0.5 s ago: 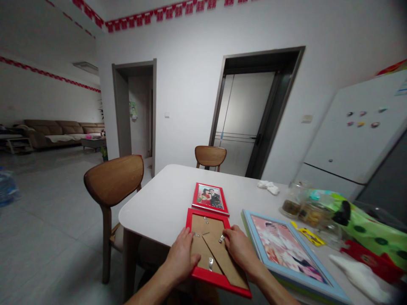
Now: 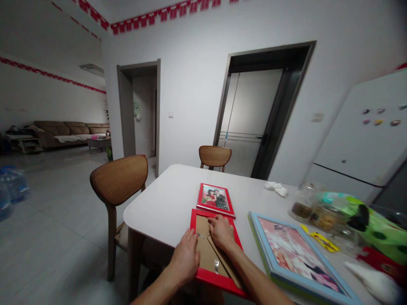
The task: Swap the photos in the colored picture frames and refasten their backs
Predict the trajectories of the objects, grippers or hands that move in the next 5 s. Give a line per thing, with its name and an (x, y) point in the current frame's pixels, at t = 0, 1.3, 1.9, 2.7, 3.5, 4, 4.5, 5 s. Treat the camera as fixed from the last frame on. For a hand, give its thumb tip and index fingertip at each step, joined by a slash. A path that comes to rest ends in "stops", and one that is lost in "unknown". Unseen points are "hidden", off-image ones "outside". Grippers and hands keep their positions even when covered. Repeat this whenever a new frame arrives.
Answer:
larger red picture frame: (215, 248) (217, 249) (220, 253) (218, 248) (223, 245) (221, 248) stops
larger brown backing board: (213, 248) (218, 248) (218, 237) (168, 226) stops
purple family photo with cream back: hidden hidden hidden (218, 245) (193, 226) (190, 235) (190, 235) (197, 214)
left hand: (196, 252)/(198, 235) (195, 250)/(197, 232) (204, 241)/(203, 234) (155, 221)/(155, 213) (184, 228)/(186, 212) (171, 242)/(171, 228) (189, 265)/(198, 245) (189, 216)/(193, 213)
right hand: (211, 222)/(208, 220) (217, 257)/(212, 243) (221, 240)/(215, 227) (240, 244)/(239, 228) (241, 237)/(242, 223) (242, 245)/(239, 242) (241, 246)/(238, 247) (221, 230)/(214, 226)

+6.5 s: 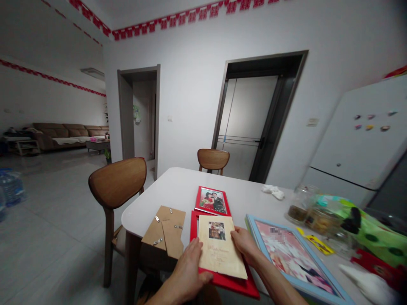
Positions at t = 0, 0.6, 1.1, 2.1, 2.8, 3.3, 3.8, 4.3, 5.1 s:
larger brown backing board: (165, 230) (165, 230) (165, 230) (164, 230) (209, 243) (214, 243) stops
left hand: (209, 279)/(201, 243) (210, 280)/(201, 243) (211, 280)/(201, 243) (148, 254)/(155, 228) (201, 269)/(198, 243) (212, 275)/(204, 246) (217, 286)/(211, 254) (212, 286)/(206, 248) (213, 286)/(206, 249)
right hand: (230, 233)/(221, 230) (231, 231)/(223, 230) (230, 231)/(223, 231) (197, 235)/(197, 229) (228, 258)/(221, 244) (228, 262)/(223, 250) (228, 263)/(222, 253) (219, 280)/(213, 273) (228, 242)/(229, 251)

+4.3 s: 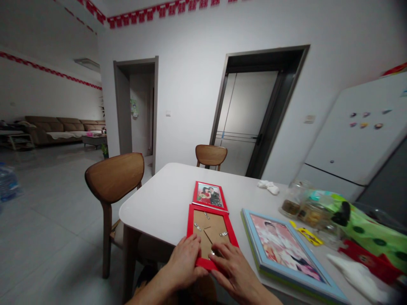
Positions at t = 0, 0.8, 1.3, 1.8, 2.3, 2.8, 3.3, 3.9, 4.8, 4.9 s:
larger red picture frame: (211, 236) (210, 236) (210, 237) (210, 240) (211, 242) (208, 227) (253, 221) (284, 240) (286, 243) (286, 243)
larger brown backing board: (211, 235) (210, 236) (209, 234) (208, 240) (209, 242) (208, 226) hidden hidden hidden hidden
purple family photo with cream back: hidden hidden hidden hidden hidden hidden (254, 220) (283, 239) stops
smaller red picture frame: (209, 196) (209, 196) (209, 196) (209, 196) (209, 196) (209, 196) (209, 196) (209, 196) (213, 220) (212, 229)
couple photo with white back: (209, 195) (209, 195) (209, 195) (209, 195) (209, 195) (209, 195) (209, 195) (209, 195) (213, 219) (212, 228)
left hand: (207, 274)/(201, 239) (207, 274)/(201, 241) (206, 275)/(201, 241) (206, 278)/(200, 245) (205, 285)/(199, 246) (210, 260)/(212, 234) (241, 227)/(225, 211) (252, 251)/(242, 230) (214, 258)/(213, 231) (221, 270)/(220, 242)
right hand: (213, 269)/(208, 262) (223, 234)/(223, 242) (202, 232)/(196, 228) (204, 222)/(201, 219) (208, 213)/(209, 216) (233, 216)/(228, 214) (282, 227)/(275, 219) (310, 246)/(304, 239) (222, 245)/(212, 230) (227, 252)/(218, 232)

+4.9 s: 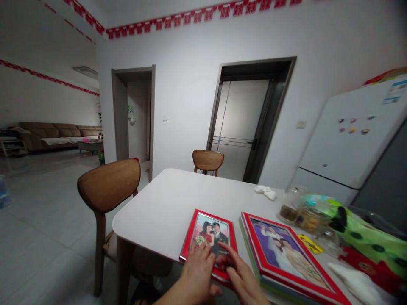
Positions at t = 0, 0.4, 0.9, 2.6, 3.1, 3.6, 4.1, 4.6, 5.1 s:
smaller red picture frame: (211, 241) (209, 228) (197, 237) (204, 246) (204, 248) (204, 248) (205, 251) (205, 249) (207, 252)
smaller brown backing board: hidden hidden (198, 237) (203, 248) (202, 251) (201, 248) (198, 251) (200, 249) (202, 241)
couple photo with white back: (211, 239) (208, 226) hidden hidden hidden hidden hidden hidden hidden
left hand: (221, 288)/(219, 255) (213, 259)/(216, 241) (181, 254)/(173, 238) (192, 278)/(193, 256) (193, 282)/(193, 263) (193, 286)/(194, 257) (194, 289)/(192, 265) (192, 287)/(191, 266) (193, 275)/(191, 245)
right hand: (227, 266)/(217, 244) (237, 240)/(234, 229) (206, 254)/(203, 243) unknown

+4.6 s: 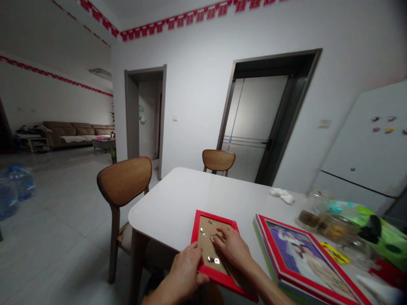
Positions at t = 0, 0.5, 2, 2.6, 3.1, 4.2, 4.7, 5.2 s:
smaller brown backing board: (218, 246) (220, 238) (171, 229) stops
couple photo with white back: hidden hidden (222, 236) (191, 234) (193, 238) (223, 237) (225, 244) (222, 247)
left hand: (207, 281)/(206, 262) (208, 271)/(205, 242) (230, 262)/(235, 242) (174, 241)/(172, 228) (187, 266)/(194, 241) (206, 240)/(200, 226) (209, 273)/(209, 248) (212, 273)/(214, 256)
right hand: (216, 236)/(217, 229) (222, 242)/(219, 234) (236, 238)/(244, 226) (245, 251)/(245, 240) (245, 256)/(245, 245) (237, 233)/(228, 227) (237, 237)/(228, 232) (231, 239)/(235, 241)

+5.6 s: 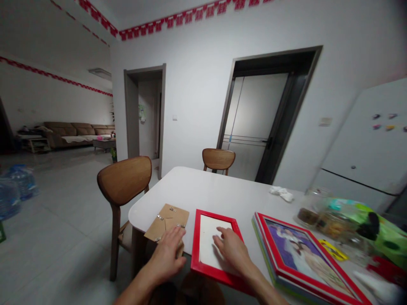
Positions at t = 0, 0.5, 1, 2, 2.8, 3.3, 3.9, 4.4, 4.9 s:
smaller red picture frame: (219, 247) (219, 247) (219, 247) (220, 244) (218, 243) (214, 237) stops
smaller brown backing board: (168, 226) (169, 223) (181, 221) (222, 245) (220, 243) (215, 237) (213, 237) stops
left hand: (182, 259)/(186, 232) (160, 246)/(167, 232) (168, 243)/(178, 221) (197, 268)/(205, 253) (196, 271)/(203, 256) (196, 265)/(204, 257) (204, 271)/(208, 257) (209, 270)/(207, 257) (208, 269)/(204, 260)
right hand: (216, 235)/(217, 228) (168, 243)/(175, 233) (197, 239)/(193, 226) (237, 264)/(230, 248) (229, 259)/(225, 252) (225, 255)/(219, 248) (224, 257)/(218, 250) (222, 258)/(214, 253) (214, 261)/(208, 264)

